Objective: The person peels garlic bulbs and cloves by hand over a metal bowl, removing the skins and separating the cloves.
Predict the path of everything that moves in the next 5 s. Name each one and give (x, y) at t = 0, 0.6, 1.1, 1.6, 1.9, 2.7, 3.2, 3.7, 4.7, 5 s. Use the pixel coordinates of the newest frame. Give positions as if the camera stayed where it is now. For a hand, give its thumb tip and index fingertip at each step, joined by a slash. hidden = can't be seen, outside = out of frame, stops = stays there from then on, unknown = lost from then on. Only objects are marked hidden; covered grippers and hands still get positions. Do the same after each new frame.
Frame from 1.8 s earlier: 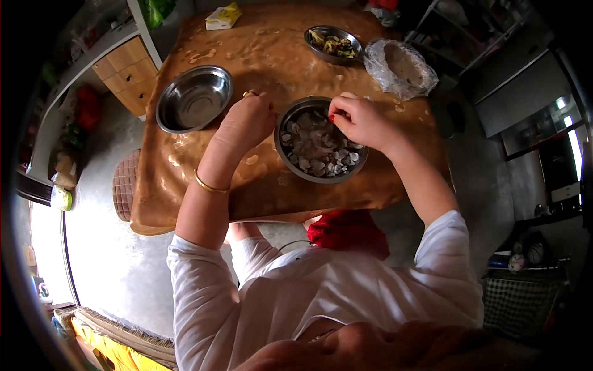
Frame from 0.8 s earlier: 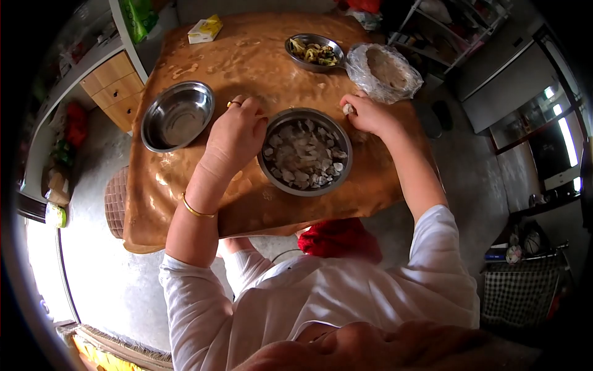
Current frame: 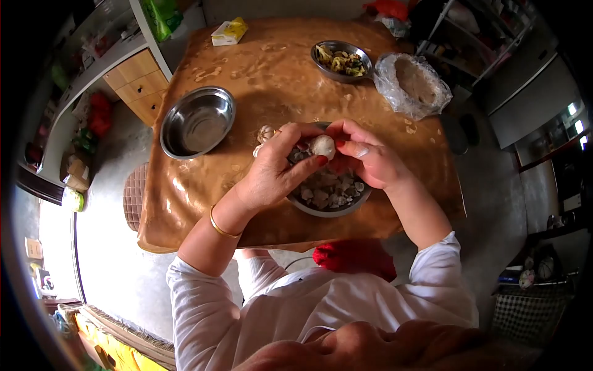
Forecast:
white garlic bulb: (322, 147) (320, 147) (318, 151) (319, 154) (322, 159) (326, 151) (324, 155) (322, 157) stops
left hand: (319, 162)/(322, 133) (322, 164)/(323, 136) (320, 167)/(317, 143) (320, 169)/(314, 147) (318, 172)/(315, 151) (320, 167)/(324, 138) (317, 170)/(318, 147) (313, 174)/(314, 152) (315, 171)/(321, 147) (317, 174)/(318, 150)
right hand: (338, 143)/(326, 136) (331, 154)/(333, 141) (332, 155)/(333, 147) (333, 161)/(335, 151) (334, 164)/(336, 153) (343, 162)/(338, 150) (336, 161)/(338, 153) (331, 163)/(335, 157) stops

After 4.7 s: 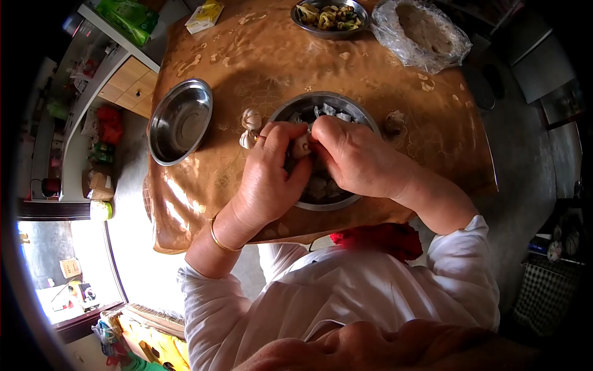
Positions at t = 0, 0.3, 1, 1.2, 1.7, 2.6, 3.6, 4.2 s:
white garlic bulb: (301, 147) (303, 148) (305, 152) (306, 145) (303, 141) (305, 143) (315, 131) (325, 128)
left hand: (302, 159)/(303, 130) (305, 161)/(302, 134) (304, 162)/(305, 140) (307, 159)/(305, 131) (305, 156)/(303, 119) (305, 155)/(307, 116) (298, 149)/(295, 124) (307, 140)/(301, 132)
right hand: (318, 148)/(321, 139) (318, 149)/(323, 139) (315, 153)/(316, 141) (318, 143)/(324, 131) (318, 152)/(322, 135) (321, 146)/(322, 132) (321, 147)/(311, 116) (329, 139)/(316, 113)

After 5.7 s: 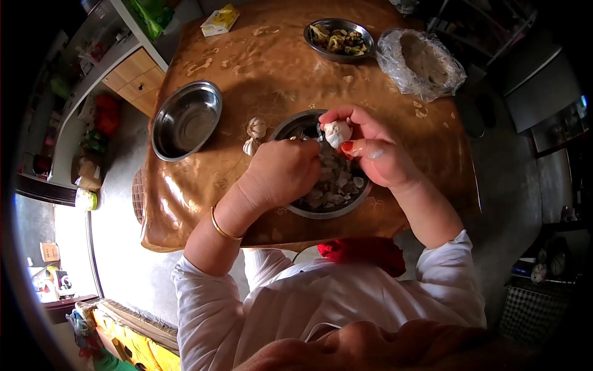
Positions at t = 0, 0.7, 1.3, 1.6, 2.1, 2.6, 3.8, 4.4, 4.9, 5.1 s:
white garlic bulb: (337, 134) (331, 141) (332, 145) (329, 153) (329, 146) stops
left hand: (318, 165)/(307, 163) (317, 153)/(309, 148) (315, 154)/(313, 151) (314, 158)/(315, 153) (314, 154)/(310, 150) (310, 151)/(303, 150) (315, 151)/(320, 153) (311, 156)/(321, 150) (312, 155)/(323, 151) (313, 155)/(327, 148)
right hand: (348, 144)/(325, 119) (333, 154)/(323, 129) (335, 156)/(325, 133) (332, 162)/(323, 137) (335, 158)/(319, 136) (344, 148)/(321, 129) (334, 159)/(320, 136) (336, 163)/(323, 137) stops

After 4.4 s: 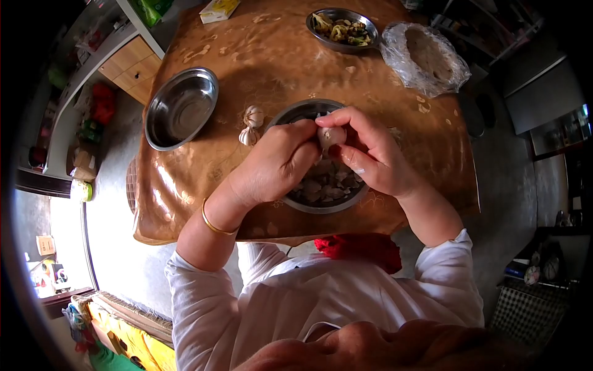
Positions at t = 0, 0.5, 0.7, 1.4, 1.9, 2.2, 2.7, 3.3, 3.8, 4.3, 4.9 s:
left hand: (311, 147)/(322, 142) (313, 146)/(324, 143) (314, 147)/(328, 139) (314, 149)/(326, 143) (315, 150)/(327, 142) (311, 150)/(328, 141) (314, 145)/(315, 145) (313, 147)/(316, 145) (313, 159)/(309, 153) (315, 145)/(309, 137) (315, 142)/(310, 139)
right hand: (337, 156)/(325, 128) (336, 153)/(327, 129) (336, 154)/(327, 131) (336, 155)/(325, 131) (337, 155)/(326, 128) (338, 153)/(325, 132) (339, 146)/(329, 123) (337, 150)/(326, 125) (348, 136)/(327, 111) (346, 135)/(330, 115) (335, 150)/(326, 122)

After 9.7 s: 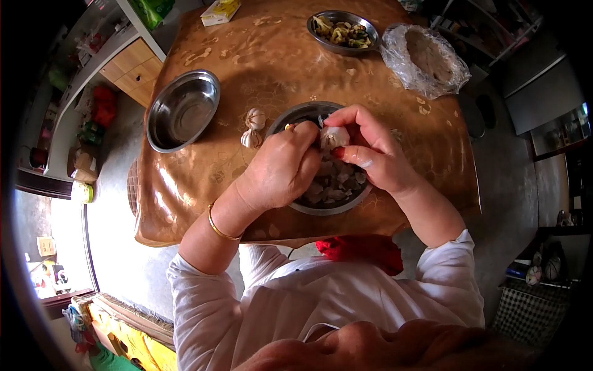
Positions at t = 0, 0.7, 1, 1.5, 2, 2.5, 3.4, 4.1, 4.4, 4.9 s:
white garlic bulb: (335, 137) (336, 138) (337, 139) (336, 142) (334, 141) (335, 141) (357, 120) (348, 120) (344, 123) (344, 124)
right hand: (343, 152)/(331, 124) (342, 155)/(329, 127) (342, 155)/(330, 128) (343, 156)/(331, 130) (342, 155)/(328, 129) (346, 152)/(326, 128) (371, 121)/(352, 103) (364, 120)/(345, 104) (359, 121)/(342, 108) (361, 123)/(339, 108)

